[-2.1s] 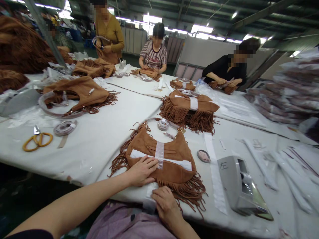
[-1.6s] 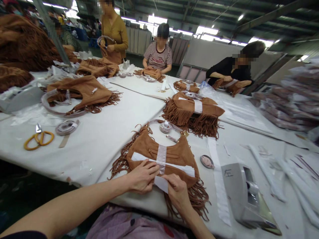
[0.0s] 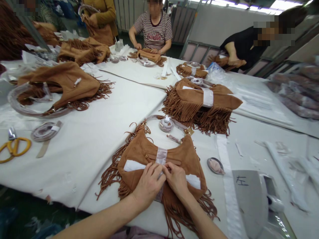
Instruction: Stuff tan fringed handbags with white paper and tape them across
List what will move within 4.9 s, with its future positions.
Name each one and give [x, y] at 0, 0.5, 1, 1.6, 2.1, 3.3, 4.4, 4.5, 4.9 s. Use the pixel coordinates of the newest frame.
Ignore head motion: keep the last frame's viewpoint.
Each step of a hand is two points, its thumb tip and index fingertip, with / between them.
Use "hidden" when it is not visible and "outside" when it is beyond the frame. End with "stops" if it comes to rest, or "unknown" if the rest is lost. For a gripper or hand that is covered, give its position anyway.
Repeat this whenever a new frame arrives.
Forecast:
tan fringed handbag: [161, 171] [162, 172] [162, 171] [161, 171] [161, 172] [154, 175] stops
translucent white paper band: [160, 165] [161, 165] [161, 162] [161, 161] [160, 161] [159, 171] [159, 172] [159, 172] [157, 170]
left hand: [160, 178]/[164, 177] [158, 180]/[162, 178] [160, 186]/[163, 173] [165, 196]/[164, 173] [165, 197]/[162, 175] [162, 205]/[160, 178] stops
right hand: [162, 164]/[163, 169] [163, 167]/[162, 171] [163, 165]/[163, 169] [162, 163]/[162, 166] [157, 178]/[153, 166] outside outside outside outside

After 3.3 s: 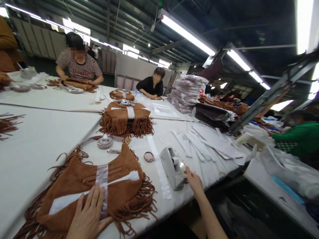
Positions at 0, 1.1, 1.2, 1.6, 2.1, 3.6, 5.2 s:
tan fringed handbag: [97, 189] [97, 190] [97, 191] [94, 190] [102, 185] stops
piece of clear tape: hidden [188, 190] [188, 190] [187, 197] hidden [97, 164] [95, 172]
left hand: [111, 212]/[104, 189] [108, 214]/[103, 189] [108, 214]/[103, 189] [109, 211]/[104, 189] [111, 210]/[103, 183] [109, 205]/[102, 181] [110, 206]/[103, 182]
right hand: [188, 166]/[185, 173] [189, 191]/[188, 194] [188, 191]/[187, 194] [190, 196]/[190, 203] unknown

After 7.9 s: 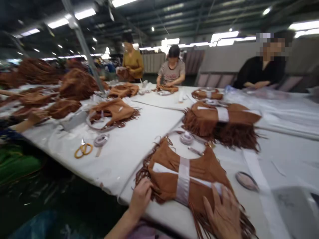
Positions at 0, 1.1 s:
left hand: [151, 187]/[156, 190] [163, 218]/[159, 214]
right hand: [208, 198]/[214, 185] [169, 208]/[166, 210]

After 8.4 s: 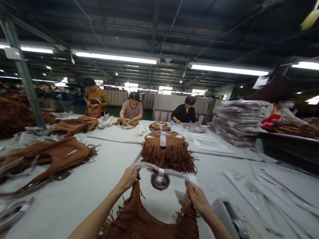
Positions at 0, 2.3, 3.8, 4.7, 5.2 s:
tan fringed handbag: [150, 227] [147, 222] [146, 223] [138, 233] [139, 233]
left hand: [140, 166]/[141, 172] [120, 183]/[119, 182] outside outside outside
right hand: [187, 181]/[188, 193] [184, 189]/[182, 196] unknown

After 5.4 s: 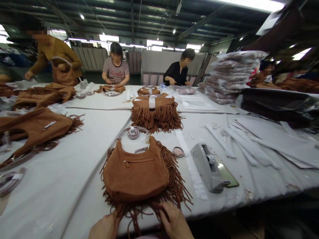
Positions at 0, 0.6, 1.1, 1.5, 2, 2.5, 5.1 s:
tan fringed handbag: [136, 174] [138, 173] [137, 173] [138, 172] [137, 172] [140, 172] [142, 169]
left hand: [117, 215]/[118, 216] [119, 165]/[118, 171] [160, 166]/[160, 170] [162, 163]/[159, 168] [160, 160]/[160, 166] [154, 161]/[154, 167] [115, 159]/[111, 164]
right hand: [162, 210]/[158, 211] [167, 166]/[165, 170] [171, 171]/[166, 172] [159, 164]/[160, 168] [157, 162]/[156, 160] [165, 161]/[164, 157] [171, 153]/[169, 163]

